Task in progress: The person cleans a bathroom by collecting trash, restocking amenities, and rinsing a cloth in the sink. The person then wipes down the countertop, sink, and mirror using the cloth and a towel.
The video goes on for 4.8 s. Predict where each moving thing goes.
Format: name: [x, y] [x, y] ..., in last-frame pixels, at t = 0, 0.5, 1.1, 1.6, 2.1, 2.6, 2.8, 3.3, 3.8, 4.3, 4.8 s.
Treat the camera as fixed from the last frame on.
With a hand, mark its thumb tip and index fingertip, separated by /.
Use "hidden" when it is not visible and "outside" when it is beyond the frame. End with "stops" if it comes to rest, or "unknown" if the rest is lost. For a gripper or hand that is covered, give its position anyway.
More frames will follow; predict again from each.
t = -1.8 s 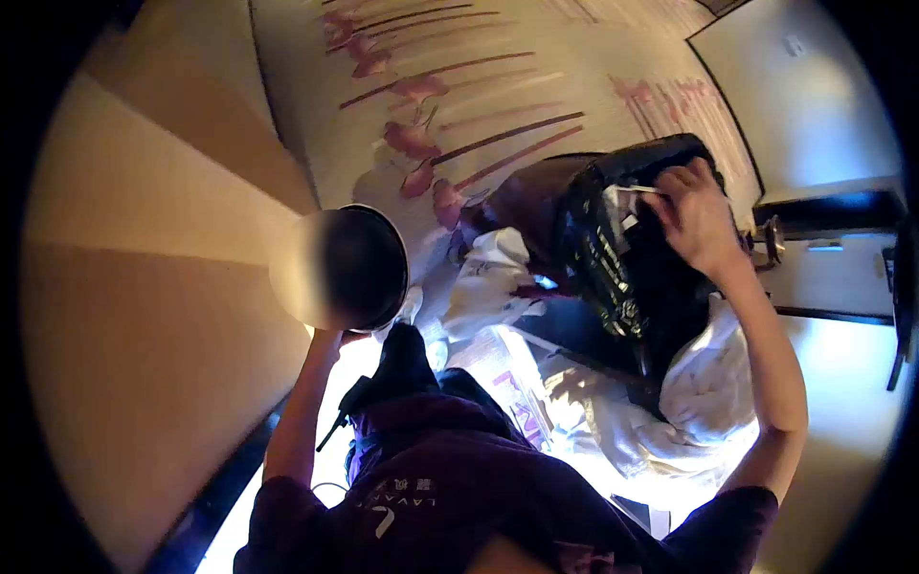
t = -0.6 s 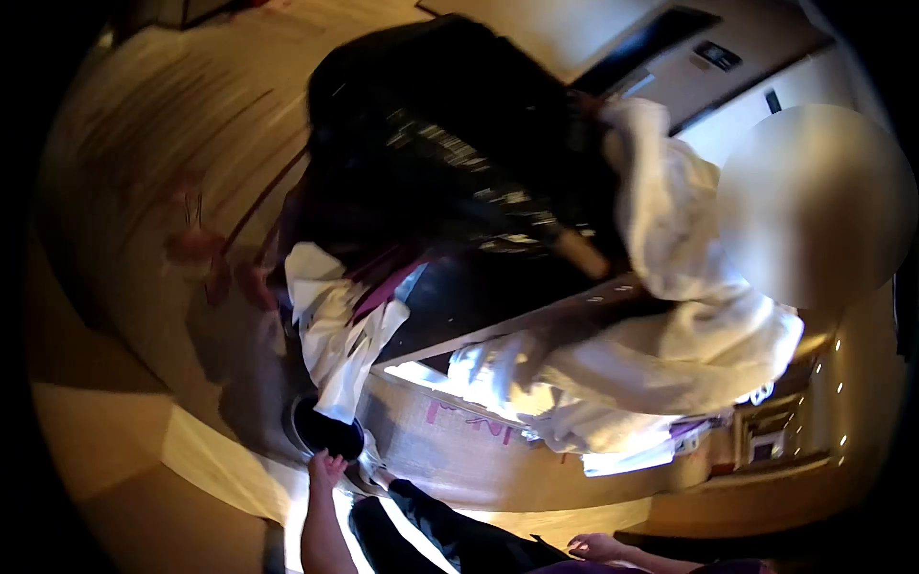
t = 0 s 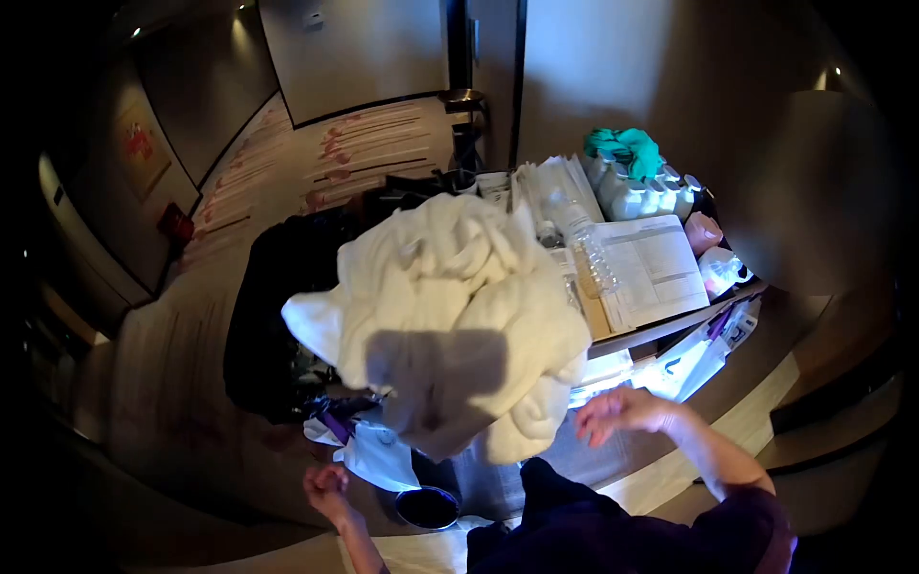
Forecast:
pile of white towels: [452, 316] [452, 316] [442, 315] [441, 315] [414, 324] [405, 330] [408, 336] [415, 331] [437, 332] [412, 327] [412, 327]
white amenity packets: hidden [564, 195] [565, 190] [582, 143] [553, 196] [588, 273] [562, 285] [533, 261] [612, 220] [610, 306] [603, 280]
left hand: [329, 472]/[313, 464] [673, 332]/[661, 326] [574, 326]/[556, 278] [500, 299]/[457, 198] [404, 300]/[370, 248] [386, 283]/[358, 252] [388, 288]/[360, 253] [393, 290]/[357, 249] [463, 298]/[446, 232] [533, 320]/[533, 309] [528, 292]/[520, 288]
right hand: [593, 429]/[579, 424] [574, 171]/[571, 171] [567, 155]/[568, 152] [577, 93]/[580, 89] [524, 154]/[516, 166] [537, 305]/[515, 295] [522, 320]/[502, 306] [472, 326]/[460, 320] [672, 268]/[663, 242] [620, 322]/[608, 309] [620, 280]/[598, 283]

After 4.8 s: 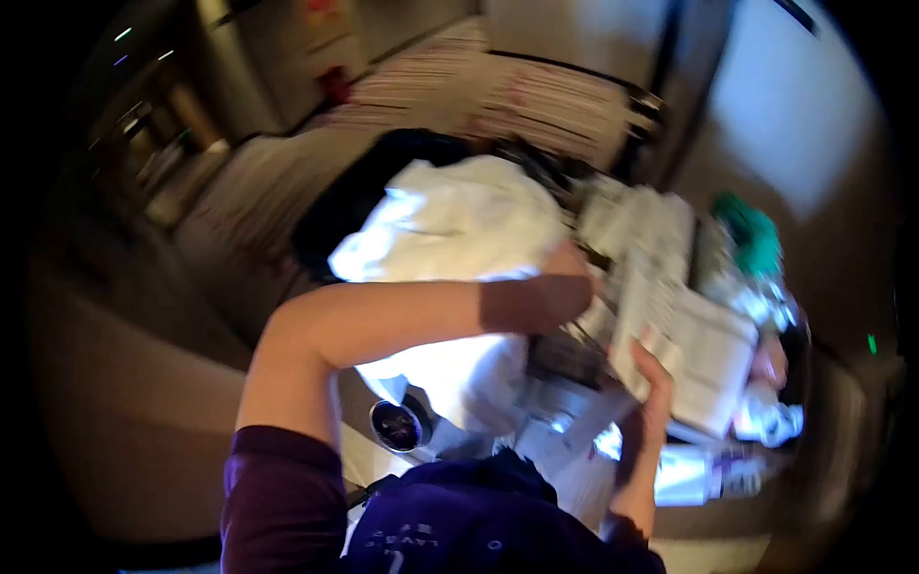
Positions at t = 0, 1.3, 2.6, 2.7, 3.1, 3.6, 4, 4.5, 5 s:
round black trash bin: [399, 423] [399, 423] [399, 423] [392, 428] [395, 451] outside outside outside [148, 536]
white amenity packets: [632, 337] [303, 567] [490, 567] [495, 567] [498, 569] outside outside outside [173, 566]
left hand: [570, 303]/[566, 295] [290, 567]/[279, 560] [475, 558]/[491, 558] [481, 557]/[497, 557] [486, 564]/[498, 562] outside outside outside [164, 555]/[170, 556]
right hand: [640, 347]/[625, 336] outside/[315, 565] [415, 440]/[426, 438] [410, 438]/[424, 438] [421, 458]/[419, 462] outside outside outside [164, 540]/[165, 542]

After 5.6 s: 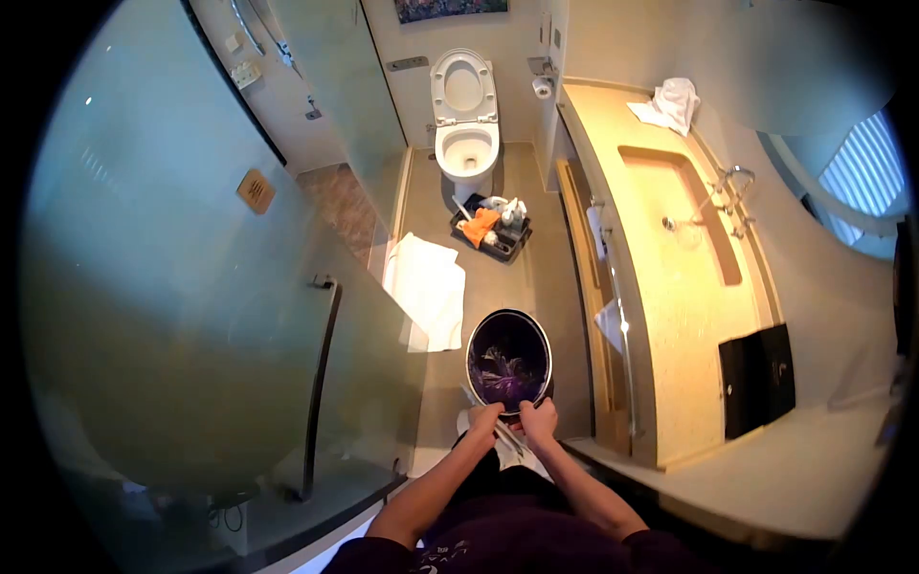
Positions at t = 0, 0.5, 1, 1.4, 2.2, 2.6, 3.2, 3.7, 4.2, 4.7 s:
round black trash bin: [508, 362] [456, 231] [413, 172] [400, 137] [417, 130] stops
white amenity packets: [505, 435] [454, 290] [410, 219] [395, 176] [414, 157] [415, 159] [421, 178] [453, 169] [453, 180] [442, 160]
spray bottle of blue cleaner: hidden hidden hidden hidden hidden hidden hidden [527, 148] [527, 148] [531, 204]
left hand: [503, 406]/[502, 406] [453, 271]/[455, 274] [409, 206]/[410, 210] [395, 166]/[397, 170] [414, 152]/[413, 153] [419, 152]/[418, 155] [427, 178]/[426, 181] [459, 171]/[459, 173] [463, 179]/[465, 188] [446, 161]/[449, 168]
right hand: [525, 401]/[532, 402] [539, 283]/[537, 283] [536, 159]/[535, 159] [560, 100]/[563, 91] [576, 105]/[582, 105] [580, 107]/[584, 106] [569, 99]/[571, 98] [572, 104]/[575, 95] [524, 164]/[524, 158] [526, 199]/[533, 194]

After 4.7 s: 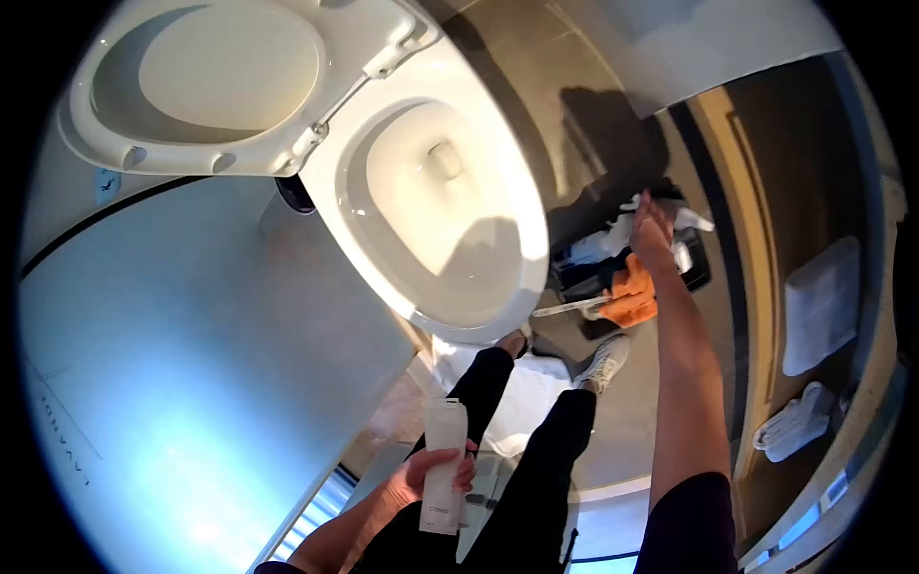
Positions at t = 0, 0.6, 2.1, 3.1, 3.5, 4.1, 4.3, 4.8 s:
white amenity packets: [444, 465] [483, 484] [380, 569] [374, 569] [374, 564] [338, 528] [326, 516] [399, 510]
spray bottle of blue cleaner: [649, 222] [620, 364] [515, 540] [518, 566] outside [348, 566] [262, 559] [473, 492]
left hand: [452, 452]/[472, 449] [495, 473]/[501, 465] [371, 558]/[373, 554] [366, 558]/[369, 556] [363, 553]/[366, 549] [332, 512]/[337, 511] [332, 509]/[337, 510] [411, 495]/[413, 492]
right hand: [636, 214]/[645, 189] [605, 417]/[620, 395] [423, 529]/[448, 504] [439, 539]/[455, 520] outside [215, 488]/[232, 481] [155, 480]/[145, 458] [502, 512]/[542, 474]

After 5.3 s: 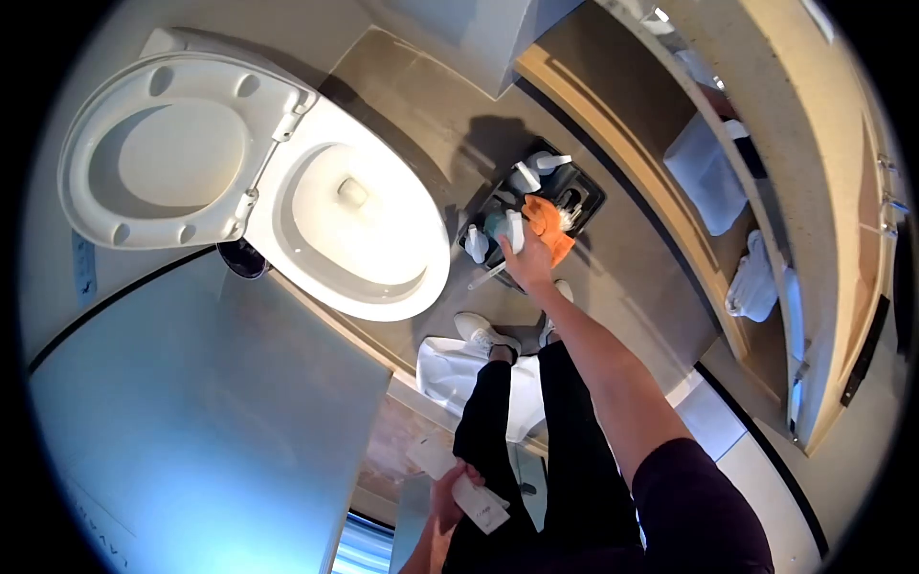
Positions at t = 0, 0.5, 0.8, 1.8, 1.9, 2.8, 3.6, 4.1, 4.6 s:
white amenity packets: [459, 485] [480, 484] [598, 474] [842, 442] [847, 430] [862, 402] [863, 401] [862, 389] [855, 396]
left hand: [461, 466]/[461, 466] [469, 451]/[475, 452] [611, 465]/[617, 444] [843, 456]/[843, 441] [848, 441]/[848, 428] [863, 411]/[861, 395] [865, 407]/[862, 391] [864, 396]/[862, 387] [859, 396]/[857, 387]
right hand: [502, 239]/[516, 218] [531, 342]/[527, 332] [617, 501]/[618, 468] [832, 458]/[832, 450] [838, 447]/[837, 438] [864, 366]/[863, 367] [858, 363]/[863, 357] [865, 387]/[861, 388] [863, 383]/[865, 381]

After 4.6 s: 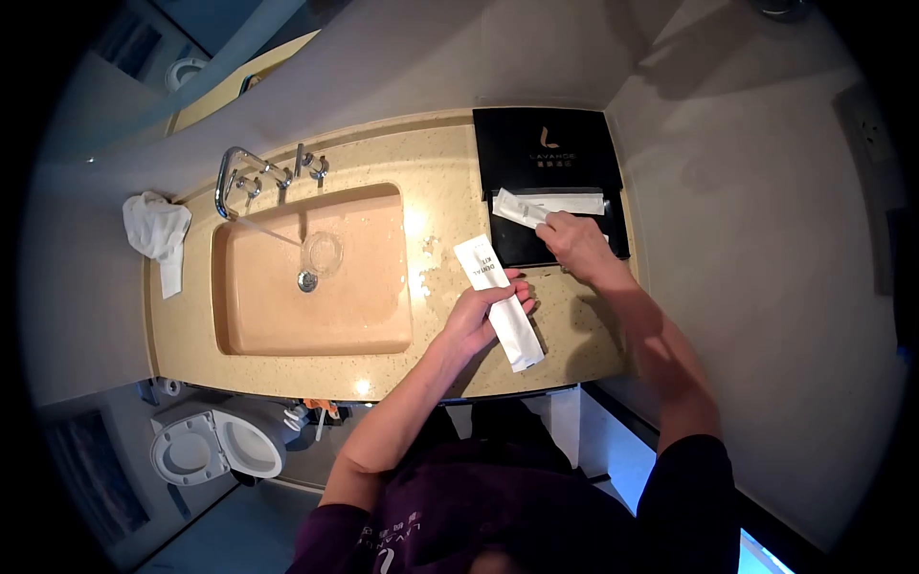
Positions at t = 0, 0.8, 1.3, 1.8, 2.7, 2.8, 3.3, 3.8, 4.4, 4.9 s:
white amenity packets: [500, 304] [509, 282] [541, 230] hidden hidden hidden hidden hidden hidden hidden
black amenity box with drawer: [549, 184] [549, 184] [549, 184] [537, 151] [527, 164] stops
clear glass dish: [322, 254] [322, 254] [322, 254] [322, 254] [322, 254] [321, 253] [288, 281] stops
left hand: [514, 290]/[519, 276] [509, 267]/[511, 261] [560, 288]/[567, 293] [555, 200]/[552, 192] [325, 377]/[325, 365] [306, 378]/[308, 367] [246, 401]/[247, 395] [295, 448]/[296, 446] [314, 402]/[313, 394] [308, 405]/[310, 405]
right hand: [552, 240]/[549, 236] [542, 239]/[550, 236] [556, 226]/[563, 226] [571, 284]/[571, 280] [320, 310]/[315, 294] [311, 297]/[300, 274] [277, 326]/[268, 312] [215, 390]/[204, 388] [207, 382]/[185, 369] [208, 382]/[187, 367]

